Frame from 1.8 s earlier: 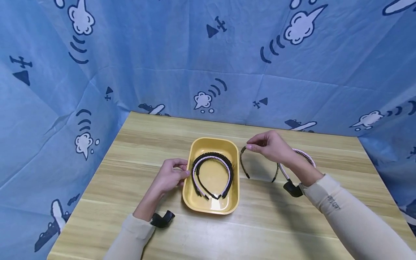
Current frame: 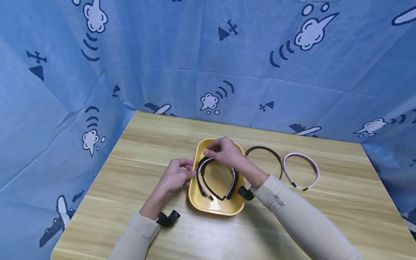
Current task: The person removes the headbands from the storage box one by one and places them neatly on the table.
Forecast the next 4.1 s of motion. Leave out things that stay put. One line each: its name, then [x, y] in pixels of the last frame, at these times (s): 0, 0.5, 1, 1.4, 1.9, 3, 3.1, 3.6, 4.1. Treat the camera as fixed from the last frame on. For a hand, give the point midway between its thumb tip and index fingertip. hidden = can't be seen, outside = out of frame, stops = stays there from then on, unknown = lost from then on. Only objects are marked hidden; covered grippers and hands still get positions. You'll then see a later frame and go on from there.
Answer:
black headband: [217, 157] [217, 157] [216, 157] [216, 154] [217, 153] [226, 151] [228, 150] [235, 150] [240, 150]
right hand: [213, 152] [212, 153] [212, 154] [211, 157] [209, 160] [217, 154] [219, 153] [224, 154] [229, 155]

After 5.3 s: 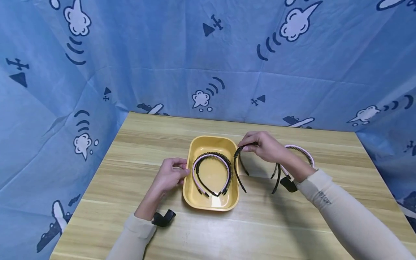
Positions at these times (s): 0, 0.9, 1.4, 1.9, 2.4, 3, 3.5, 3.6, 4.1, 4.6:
black headband: [257, 144] [284, 141] [298, 141] [315, 142] [327, 143] [332, 146] [334, 148] stops
right hand: [247, 148] [275, 144] [289, 144] [306, 146] [318, 147] [325, 149] [327, 151] stops

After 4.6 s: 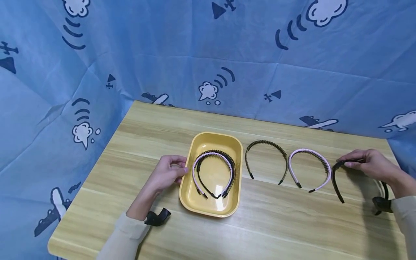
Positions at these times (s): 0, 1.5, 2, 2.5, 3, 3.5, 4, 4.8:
right hand: [348, 162] [345, 161] [345, 161] [346, 162] [351, 154] [345, 152] [332, 151] [313, 150]

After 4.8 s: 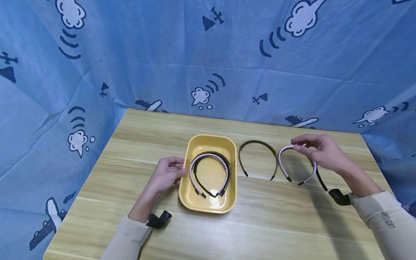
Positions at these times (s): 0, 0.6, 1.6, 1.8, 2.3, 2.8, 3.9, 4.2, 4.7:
right hand: [298, 145] [289, 146] [269, 150] [265, 151] [255, 151] [242, 150] [217, 153] [210, 152] [201, 155]

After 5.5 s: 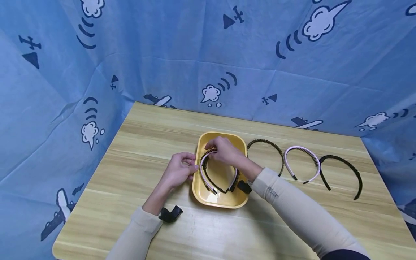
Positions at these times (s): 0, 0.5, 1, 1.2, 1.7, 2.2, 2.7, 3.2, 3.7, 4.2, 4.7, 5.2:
pink headband with black tips: [218, 152] [219, 152] [219, 151] [219, 151] [217, 150] [217, 150] [221, 148] [228, 148] [237, 147] [246, 147] [259, 150] [271, 154]
right hand: [215, 153] [214, 159] [214, 158] [213, 158] [210, 157] [210, 156] [213, 154] [219, 152] [229, 151] [237, 153] [250, 156] [262, 158]

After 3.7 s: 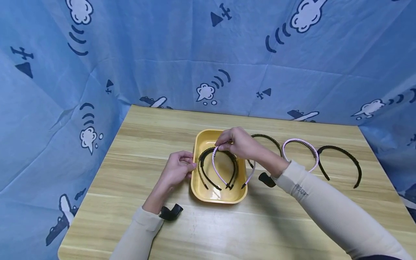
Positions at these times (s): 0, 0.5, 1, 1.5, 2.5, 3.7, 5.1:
pink headband with black tips: [233, 143] [243, 143] [256, 145] [267, 149] [274, 167] [268, 173] [268, 173]
right hand: [224, 148] [233, 149] [245, 151] [257, 153] [264, 171] [260, 176] [259, 177]

